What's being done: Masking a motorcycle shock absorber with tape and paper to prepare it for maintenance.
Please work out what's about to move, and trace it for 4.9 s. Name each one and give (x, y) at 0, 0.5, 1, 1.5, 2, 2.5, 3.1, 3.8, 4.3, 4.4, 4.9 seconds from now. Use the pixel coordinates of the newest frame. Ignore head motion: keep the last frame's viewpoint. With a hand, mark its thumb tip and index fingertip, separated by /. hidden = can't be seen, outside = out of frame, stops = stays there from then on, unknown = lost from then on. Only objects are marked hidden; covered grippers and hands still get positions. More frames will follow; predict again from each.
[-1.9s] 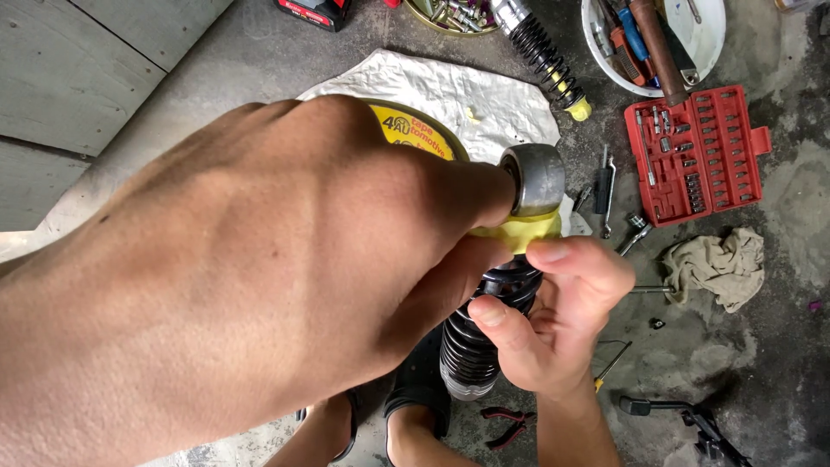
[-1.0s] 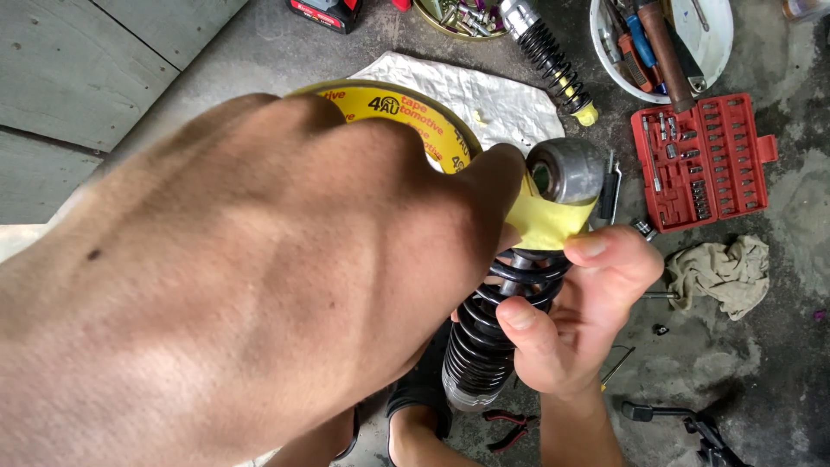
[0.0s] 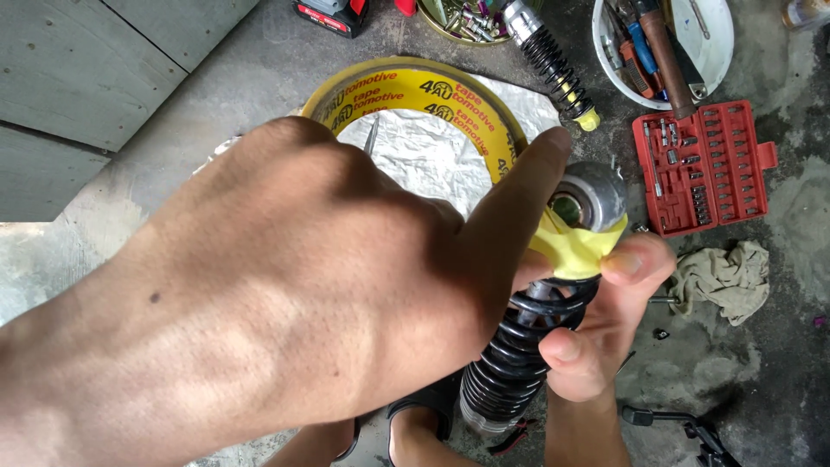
shock absorber with black spring: (534, 315) (535, 317) (543, 329) (634, 234) (635, 239) (590, 314) (433, 339) (411, 330) (410, 323) stops
roll of yellow masking tape: (412, 149) (413, 164) (421, 174) (495, 166) (439, 143) (439, 190) (389, 247) (371, 269) hidden hidden hidden
left hand: (412, 343)/(456, 278) (510, 292)/(556, 141) (478, 318)/(562, 143) (511, 353)/(549, 308) (525, 346)/(541, 272) (565, 351)/(588, 256) (403, 288)/(391, 282) (392, 267)/(373, 273) (388, 271)/(386, 247) (385, 267)/(391, 235) (375, 272)/(359, 261)
right hand: (553, 340)/(609, 277) (541, 350)/(598, 276) (574, 360)/(620, 273) (601, 343)/(615, 283) (590, 336)/(613, 268) (601, 344)/(639, 246) (448, 309)/(410, 306) (404, 266)/(386, 282) (407, 264)/(389, 281) (408, 265)/(390, 282) (407, 267)/(393, 287)

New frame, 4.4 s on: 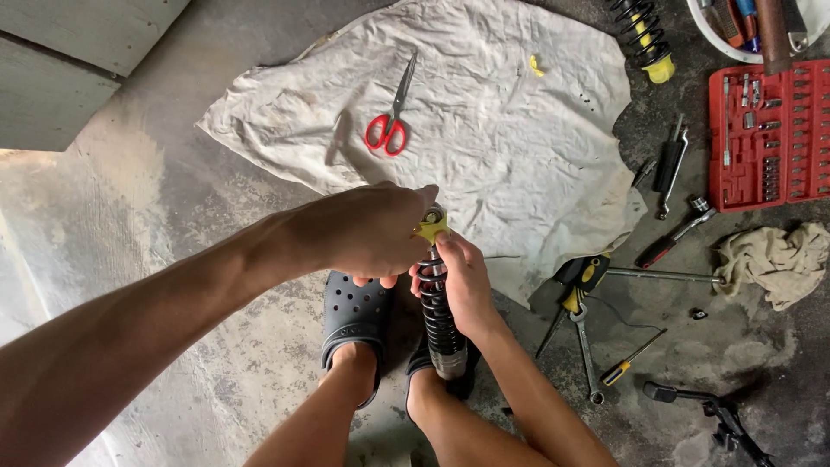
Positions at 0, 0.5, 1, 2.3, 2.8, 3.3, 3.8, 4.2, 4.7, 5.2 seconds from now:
shock absorber with black spring: (437, 298) (438, 297) (439, 299) (446, 300) (440, 304) (455, 298) (453, 298) (451, 298) (445, 304) (443, 308)
left hand: (428, 246)/(432, 202) (409, 242)/(390, 225) (418, 242)/(394, 230) (424, 249)/(422, 198) (435, 241)/(419, 207) (463, 213)/(460, 177) (454, 231)/(436, 211) (447, 232)/(432, 211) (407, 243)/(396, 238) (401, 265)/(387, 281)
right hand: (442, 233)/(419, 247) (442, 235)/(422, 254) (445, 236)/(422, 255) (454, 239)/(423, 263) (439, 240)/(421, 251) (465, 226)/(439, 249) (465, 224)/(438, 235) (454, 233)/(433, 251) (442, 241)/(422, 254) (435, 246)/(417, 260)

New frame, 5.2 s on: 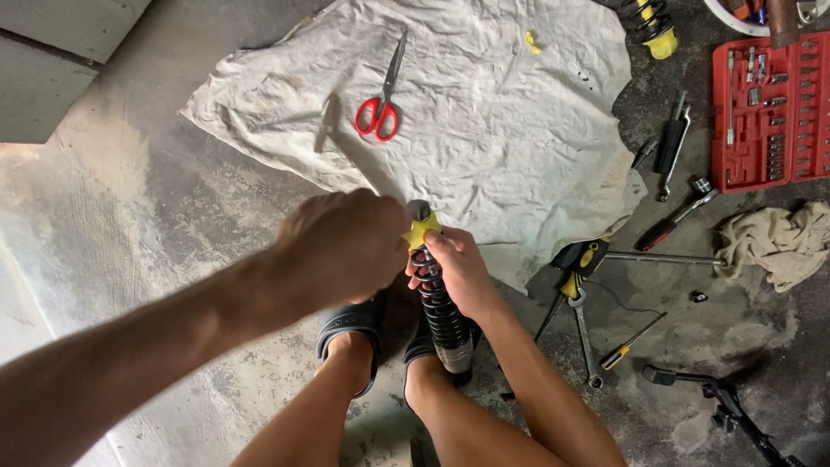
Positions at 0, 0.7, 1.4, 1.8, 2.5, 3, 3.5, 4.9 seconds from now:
shock absorber with black spring: (437, 297) (445, 301) (443, 299) (421, 268) (448, 272) (453, 323) (442, 265) (469, 303)
roll of yellow masking tape: hidden (360, 186) hidden hidden (349, 212) (359, 209) hidden (381, 256)
left hand: (391, 255)/(377, 271) (410, 243)/(396, 221) (419, 272)/(418, 254) (424, 230)/(380, 267) (378, 236)/(395, 208) (411, 258)/(431, 226) (440, 209)/(418, 215) (407, 249)/(407, 242)
right hand: (428, 234)/(411, 249) (447, 252)/(415, 264) (449, 269)/(423, 231) (391, 264)/(419, 218) (417, 267)/(443, 217) (453, 287)/(405, 262) (416, 257)/(459, 203) (457, 272)/(443, 270)

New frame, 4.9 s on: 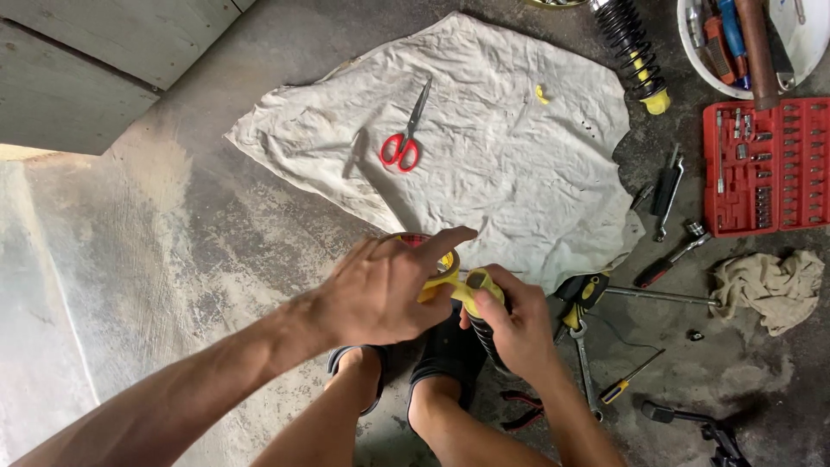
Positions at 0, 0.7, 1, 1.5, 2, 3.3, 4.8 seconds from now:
shock absorber with black spring: (488, 324) (533, 372) (529, 368) (523, 386) (530, 320) (506, 216) (499, 189)
roll of yellow masking tape: (425, 262) (392, 194) (455, 175) stops
large white cloth: (460, 153) (460, 153) (460, 153) (460, 153) (460, 153) (487, 175) (517, 181)
left hand: (436, 267)/(438, 260) (419, 210)/(415, 168) (523, 271)/(522, 229) (552, 376)/(587, 342) (501, 385)/(512, 292) (305, 149)/(286, 121) (372, 106)/(358, 73)
right hand: (479, 292)/(465, 292) (578, 350)/(523, 346) (633, 347)/(531, 325) (620, 339)/(506, 329) (686, 249)/(585, 247) (471, 322)/(480, 292) (471, 199)/(499, 195)

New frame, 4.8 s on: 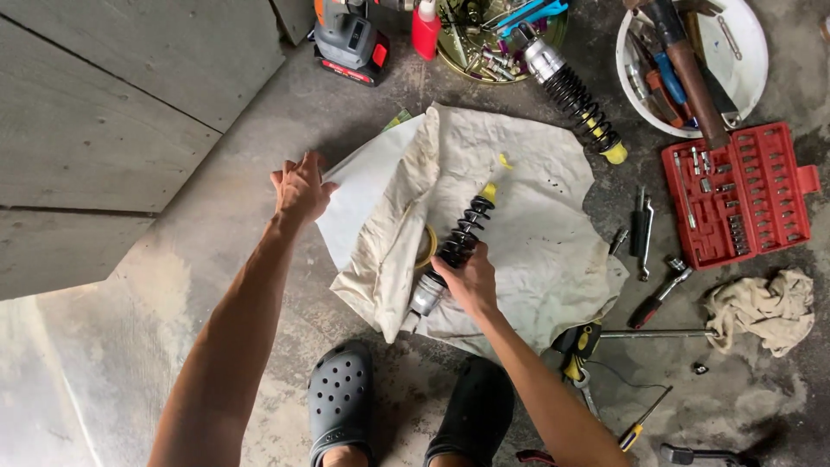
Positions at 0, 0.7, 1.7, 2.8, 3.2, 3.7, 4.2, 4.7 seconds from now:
shock absorber with black spring: (456, 246) (396, 220) (350, 231) (331, 211) (331, 215) (335, 215) (335, 214) (327, 211)
white paper sheet: (366, 182) (336, 188) (327, 203) (321, 202) stops
left hand: (336, 187)/(321, 162) (295, 161)/(301, 158) (310, 212)/(305, 174) (293, 174)/(308, 173) (295, 174)/(310, 175) (296, 173)/(309, 170) stops
right hand: (435, 257)/(462, 250) (402, 250)/(404, 211) (357, 260)/(368, 215) (331, 238)/(352, 191) stops

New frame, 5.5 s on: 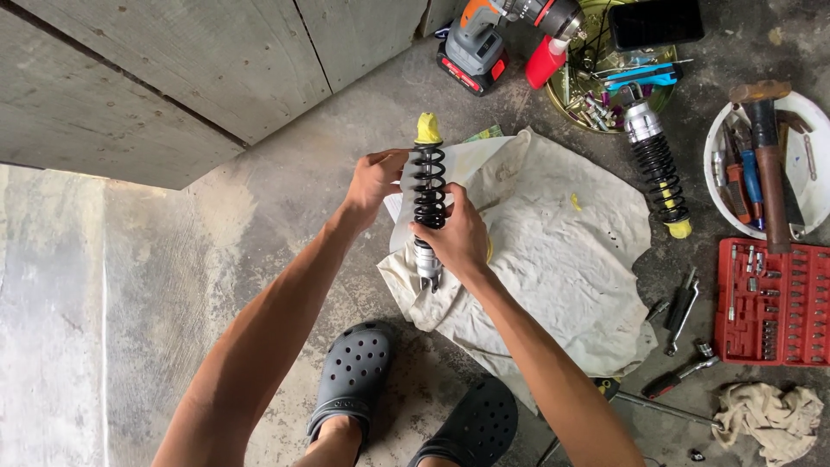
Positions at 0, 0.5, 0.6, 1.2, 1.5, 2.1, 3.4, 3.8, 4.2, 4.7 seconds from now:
shock absorber with black spring: (429, 201) (431, 198) (431, 198) (432, 198) (432, 199) (431, 202) (565, 291) stops
white paper sheet: (411, 185) (416, 183) (416, 183) (416, 182) (417, 182) (417, 182) (442, 177) (447, 165) stops
left hand: (403, 157)/(417, 153) (411, 201)/(426, 149) (411, 200)/(425, 149) (411, 197)/(423, 150) (410, 196)/(421, 151) (408, 196)/(419, 152) (405, 184)/(400, 159) stops
right hand: (412, 227)/(447, 188) (411, 223)/(448, 186) (411, 223)/(448, 186) (412, 222)/(448, 186) (412, 223)/(449, 187) (413, 226)/(450, 190) (495, 302)/(520, 289) (427, 312)/(418, 289) (452, 249)/(463, 236) (454, 245)/(455, 236)

